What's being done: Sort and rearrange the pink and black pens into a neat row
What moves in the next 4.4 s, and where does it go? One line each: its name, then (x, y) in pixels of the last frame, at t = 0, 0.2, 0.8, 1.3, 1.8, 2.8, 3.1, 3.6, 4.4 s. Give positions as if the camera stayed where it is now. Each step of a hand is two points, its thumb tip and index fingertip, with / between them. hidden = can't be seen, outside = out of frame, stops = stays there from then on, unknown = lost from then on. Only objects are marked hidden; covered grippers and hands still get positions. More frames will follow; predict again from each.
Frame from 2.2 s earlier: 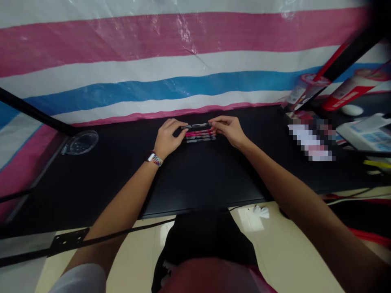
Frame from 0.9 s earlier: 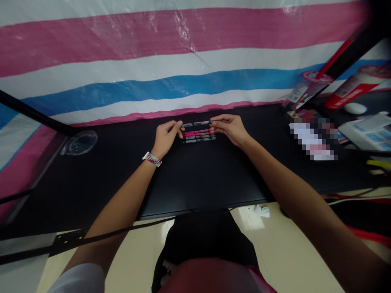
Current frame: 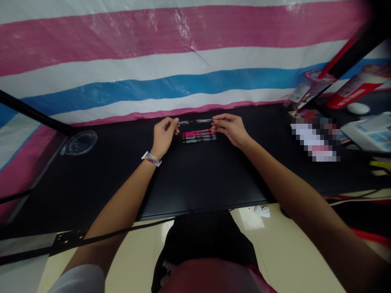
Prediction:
black pen: (197, 121) (203, 117) (206, 117) (203, 117) (199, 121) (197, 122) (198, 124) (200, 121) (199, 121)
left hand: (179, 118)/(179, 128) (177, 120)/(178, 118) (177, 120)/(177, 119) (177, 121)/(178, 119) (182, 123)/(182, 122) (189, 124)/(182, 110) (186, 125)/(187, 126) (185, 125)/(186, 121) (188, 126)/(188, 122)
right hand: (213, 122)/(213, 119) (218, 118)/(220, 116) (222, 115)/(224, 114) (222, 116)/(223, 115) (216, 119)/(218, 117) (212, 122)/(213, 120) (212, 124)/(213, 121) (219, 115)/(208, 116) (218, 118)/(214, 114)

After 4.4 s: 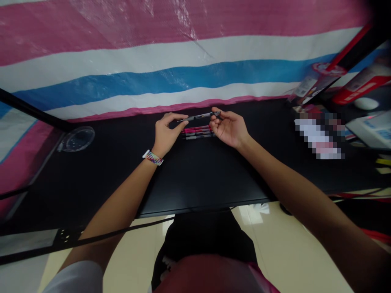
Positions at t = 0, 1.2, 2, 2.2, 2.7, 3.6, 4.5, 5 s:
black pen: (199, 116) (198, 124) stops
black pen: (199, 137) (199, 137) (199, 137) (196, 139) (198, 133) (197, 122) (198, 124) (196, 119)
left hand: (187, 121)/(187, 117) (184, 125)/(185, 123) (183, 127)/(186, 124) (182, 125)/(186, 124) (193, 128)/(194, 126) (190, 123)/(188, 125) (191, 125)/(190, 129) (189, 121)/(186, 118)
right hand: (219, 114)/(214, 109) (212, 123)/(206, 122) (204, 135)/(200, 136) (203, 140)/(199, 142) (203, 134)/(199, 133) (207, 119)/(208, 118) (207, 124)/(209, 119) (210, 116)/(212, 115)

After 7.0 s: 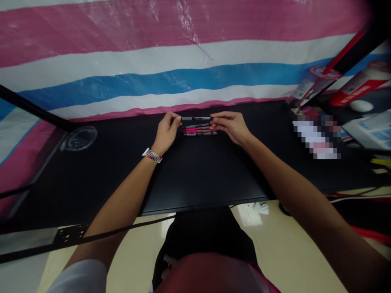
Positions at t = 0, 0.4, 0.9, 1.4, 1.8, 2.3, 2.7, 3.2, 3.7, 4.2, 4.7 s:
left hand: (180, 116)/(179, 121) (185, 118)/(183, 131) (190, 124)/(185, 110) (187, 120)/(187, 123) (189, 123)/(189, 120) (188, 122)/(188, 119) (188, 120)/(186, 118) (185, 117)/(185, 129) (186, 117)/(185, 126) (187, 118)/(187, 124) (189, 124)/(187, 121)
right hand: (212, 120)/(212, 117) (212, 120)/(211, 117) (213, 119)/(212, 117) (211, 120)/(211, 117) (215, 118)/(211, 115) (219, 116)/(212, 113) (220, 111)/(212, 111) (210, 114)/(208, 114) (212, 114)/(209, 113) stops

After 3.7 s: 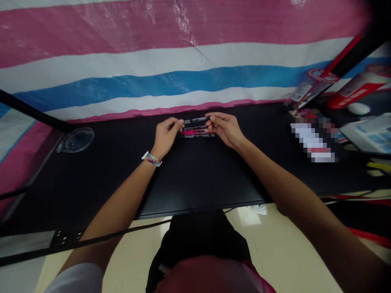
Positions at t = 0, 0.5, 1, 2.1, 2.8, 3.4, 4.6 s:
left hand: (184, 119)/(183, 128) (185, 120)/(184, 126) (187, 126)/(185, 123) (186, 122)/(186, 130) (188, 124)/(190, 123) (189, 126)/(189, 120) (184, 123)/(187, 121)

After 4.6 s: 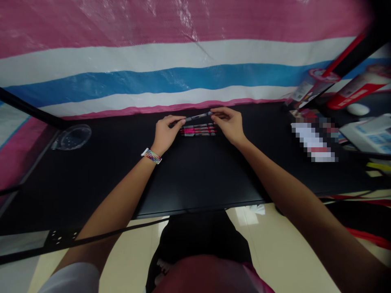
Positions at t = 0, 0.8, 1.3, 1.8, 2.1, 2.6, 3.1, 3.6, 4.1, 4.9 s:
black pen: (198, 134) (198, 134) (198, 134) (198, 138) (198, 139) (195, 143) (198, 130) (197, 122) stops
black pen: (198, 116) (197, 123) (198, 123) (198, 126) stops
left hand: (184, 121)/(187, 119) (182, 123)/(185, 123) (179, 113)/(182, 109) (179, 118)/(187, 119) (177, 117)/(183, 121) (178, 116)/(181, 121) (197, 130)/(198, 131) (191, 124)/(191, 125) (185, 117)/(185, 127) (181, 114)/(181, 131)
right hand: (211, 117)/(211, 112) (213, 122)/(207, 123) (213, 111)/(208, 110) (211, 120)/(204, 116) (211, 122)/(205, 120) (199, 142)/(198, 145) (202, 131)/(199, 131) (209, 120)/(208, 119) (210, 118)/(209, 116) (212, 116)/(211, 115)

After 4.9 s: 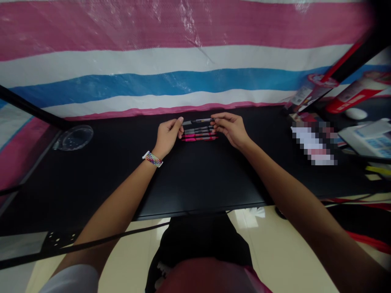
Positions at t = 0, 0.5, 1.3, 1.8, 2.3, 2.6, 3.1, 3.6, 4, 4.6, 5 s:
left hand: (183, 116)/(182, 133) (179, 121)/(179, 120) (190, 127)/(183, 112) (190, 126)/(190, 123) (190, 124)/(190, 122) stops
right hand: (213, 119)/(213, 117) (221, 115)/(221, 113) (212, 122)/(211, 119) (212, 123)/(211, 119) (217, 117)/(210, 116) (218, 119)/(214, 115) (220, 111)/(212, 111) (216, 115)/(214, 113) (218, 114)/(214, 113) stops

